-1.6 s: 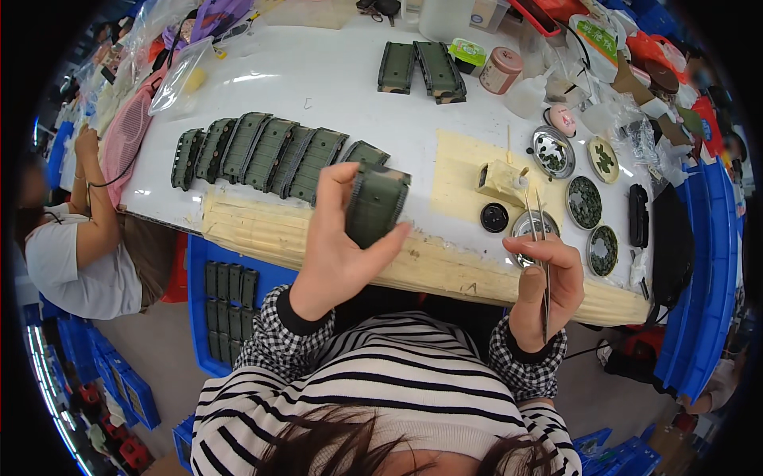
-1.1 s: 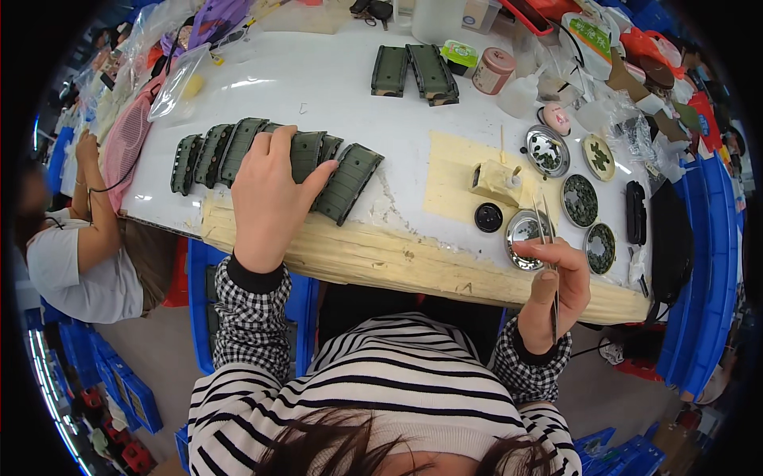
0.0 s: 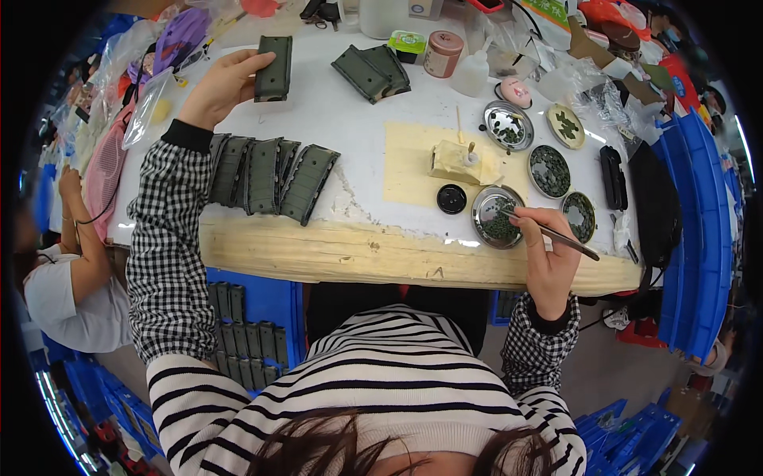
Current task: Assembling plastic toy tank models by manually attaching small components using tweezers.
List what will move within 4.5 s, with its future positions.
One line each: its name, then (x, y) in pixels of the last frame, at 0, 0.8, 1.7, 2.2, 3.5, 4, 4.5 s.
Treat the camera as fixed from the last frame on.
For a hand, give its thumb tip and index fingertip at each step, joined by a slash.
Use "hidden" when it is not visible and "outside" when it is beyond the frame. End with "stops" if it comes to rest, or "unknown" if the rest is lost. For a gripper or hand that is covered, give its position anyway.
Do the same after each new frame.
metal tweezers: (552, 234) (544, 233) (507, 250) (501, 258) (512, 224) (517, 227) (498, 259)
green camouflage toy tank hull: (273, 69) (386, 227) (425, 235) (424, 236) (380, 210) (372, 213) (381, 216)
left hand: (268, 56)/(274, 59) (386, 220)/(401, 213) (412, 214)/(433, 230) (410, 214)/(433, 230) (389, 218)/(387, 173) (372, 206)/(377, 179) (382, 205)/(388, 182)
right hand: (520, 221)/(521, 213) (506, 223)/(510, 213) (483, 240)/(458, 223) (464, 246)/(454, 229) (480, 206)/(474, 202) (490, 212)/(476, 207) (469, 249)/(448, 233)

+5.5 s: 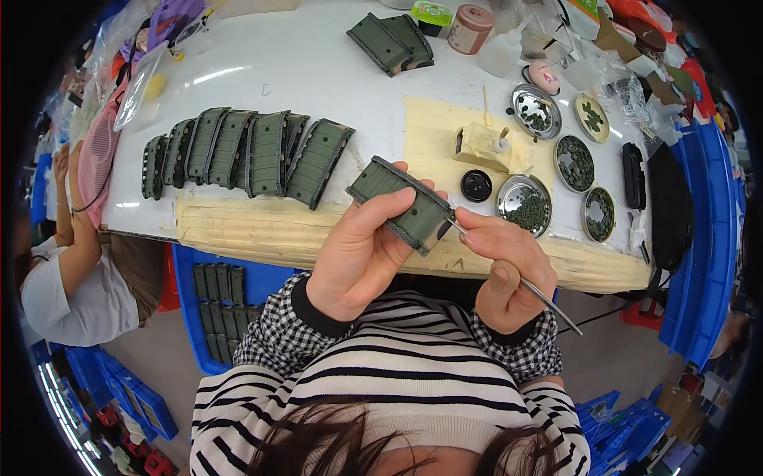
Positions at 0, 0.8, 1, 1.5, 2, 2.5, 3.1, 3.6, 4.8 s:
metal tweezers: (519, 277) (513, 290) (516, 288) (539, 264) (554, 266) (562, 263) (563, 225) (563, 226) (532, 277)
green camouflage toy tank hull: (401, 205) (403, 207) (402, 207) (402, 200) (401, 160) (411, 168) (411, 196) (431, 216) (450, 240)
left hand: (400, 193)/(407, 168) (400, 199)/(409, 165) (399, 199)/(408, 165) (392, 188)/(404, 154) (346, 140)/(410, 146) (358, 148)/(411, 143) (416, 205)/(406, 149) (427, 199)/(441, 207) (433, 205)/(451, 234)
right hand: (477, 253)/(472, 236) (478, 270)/(474, 246) (482, 270)/(474, 247) (545, 271)/(501, 232) (562, 270)/(507, 228) (555, 252)/(526, 222) (534, 207)/(531, 202) (533, 209)/(534, 205) (472, 277)/(476, 241)

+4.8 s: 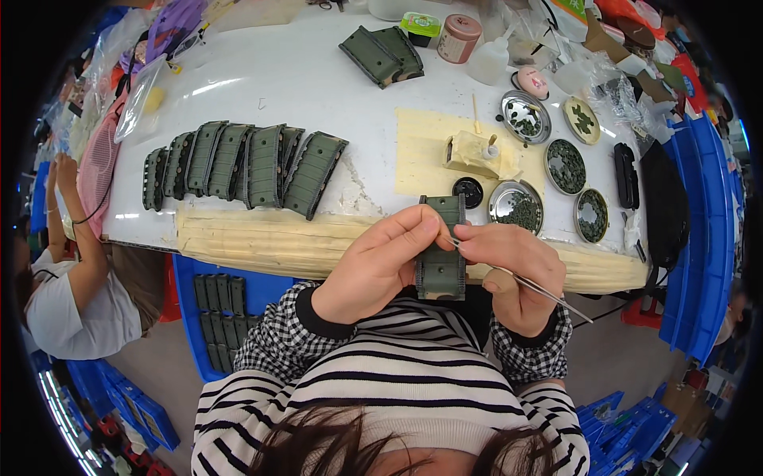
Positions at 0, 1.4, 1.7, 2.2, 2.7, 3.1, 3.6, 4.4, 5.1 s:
metal tweezers: (522, 280) (529, 219) (522, 214) (545, 244) (507, 278) (505, 279) (494, 297) (489, 307) (486, 305)
green camouflage toy tank hull: (441, 246) (395, 205) (388, 201) (390, 198) (397, 198) stops
left hand: (424, 213)/(442, 240) (410, 223)/(390, 156) (381, 196)/(382, 150) (357, 176)/(372, 145) (367, 179)/(378, 149) stops
right hand: (463, 281)/(466, 246) (500, 201)/(491, 196) (491, 198)/(485, 195) (523, 227)/(497, 223) (470, 263)/(452, 247) (464, 263)/(451, 246) (448, 281)/(446, 255) (437, 294)/(444, 263) (437, 300)/(444, 261)

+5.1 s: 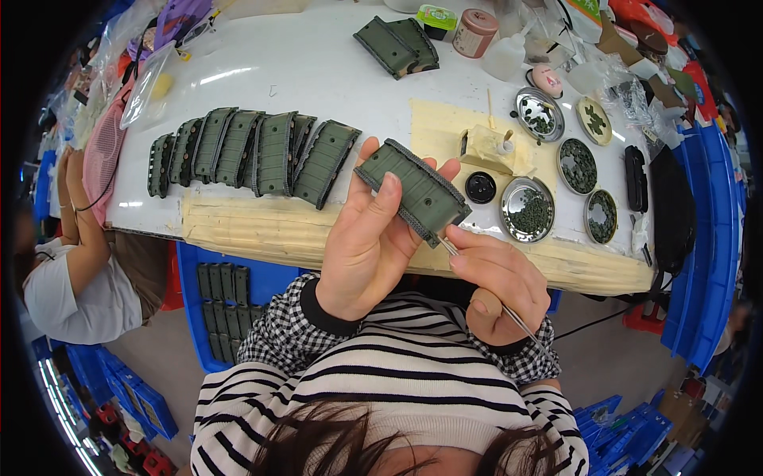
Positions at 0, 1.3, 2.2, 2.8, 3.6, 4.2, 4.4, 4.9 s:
metal tweezers: (498, 301) (508, 289) (499, 285) (541, 260) (614, 257) (593, 174) (608, 177) (565, 275)
green camouflage toy tank hull: (412, 192) (422, 185) (410, 192) (409, 192) (437, 259) (438, 235) stops
left hand: (378, 172)/(394, 136) (363, 143)/(428, 158) (352, 150)/(402, 171) (343, 160)/(395, 166) (439, 278)/(459, 237) (440, 253)/(449, 208) stops
right hand: (449, 294)/(458, 255) (458, 267)/(472, 231) (459, 259)/(462, 223) (458, 264)/(492, 224) (595, 206)/(590, 191) (585, 167)/(591, 164) (596, 165)/(600, 163) (511, 231)/(513, 217)

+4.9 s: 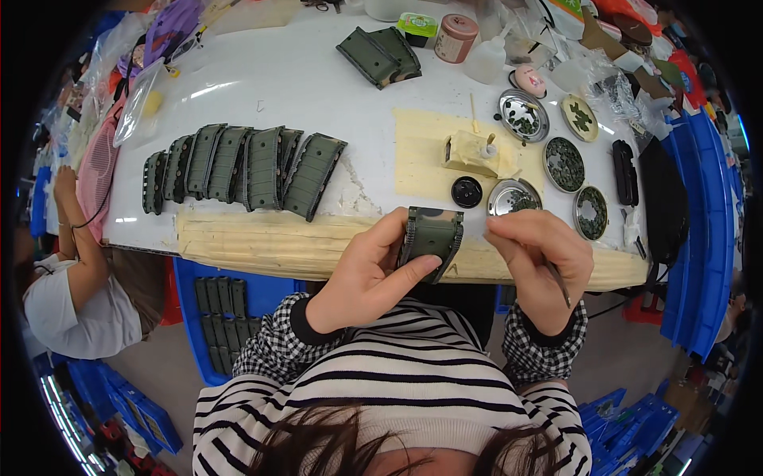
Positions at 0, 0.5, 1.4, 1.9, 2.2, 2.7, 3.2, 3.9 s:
metal tweezers: (553, 274) (529, 266) (477, 306) (548, 263) (605, 219) (600, 219) (609, 237) (483, 312)
left hand: (429, 262)/(438, 218) (425, 266)/(430, 229) (434, 268)/(436, 233) (435, 269)/(444, 229) (433, 263)/(441, 223) (425, 261)/(431, 223) (429, 252)/(439, 212) (426, 238)/(430, 244)
right hand: (497, 233)/(498, 219) (476, 234)/(479, 219) (466, 244)/(469, 220) (519, 233)/(529, 213) (591, 207)/(596, 202) (588, 206)/(592, 206) (588, 218)/(591, 209) (452, 255)/(450, 235)

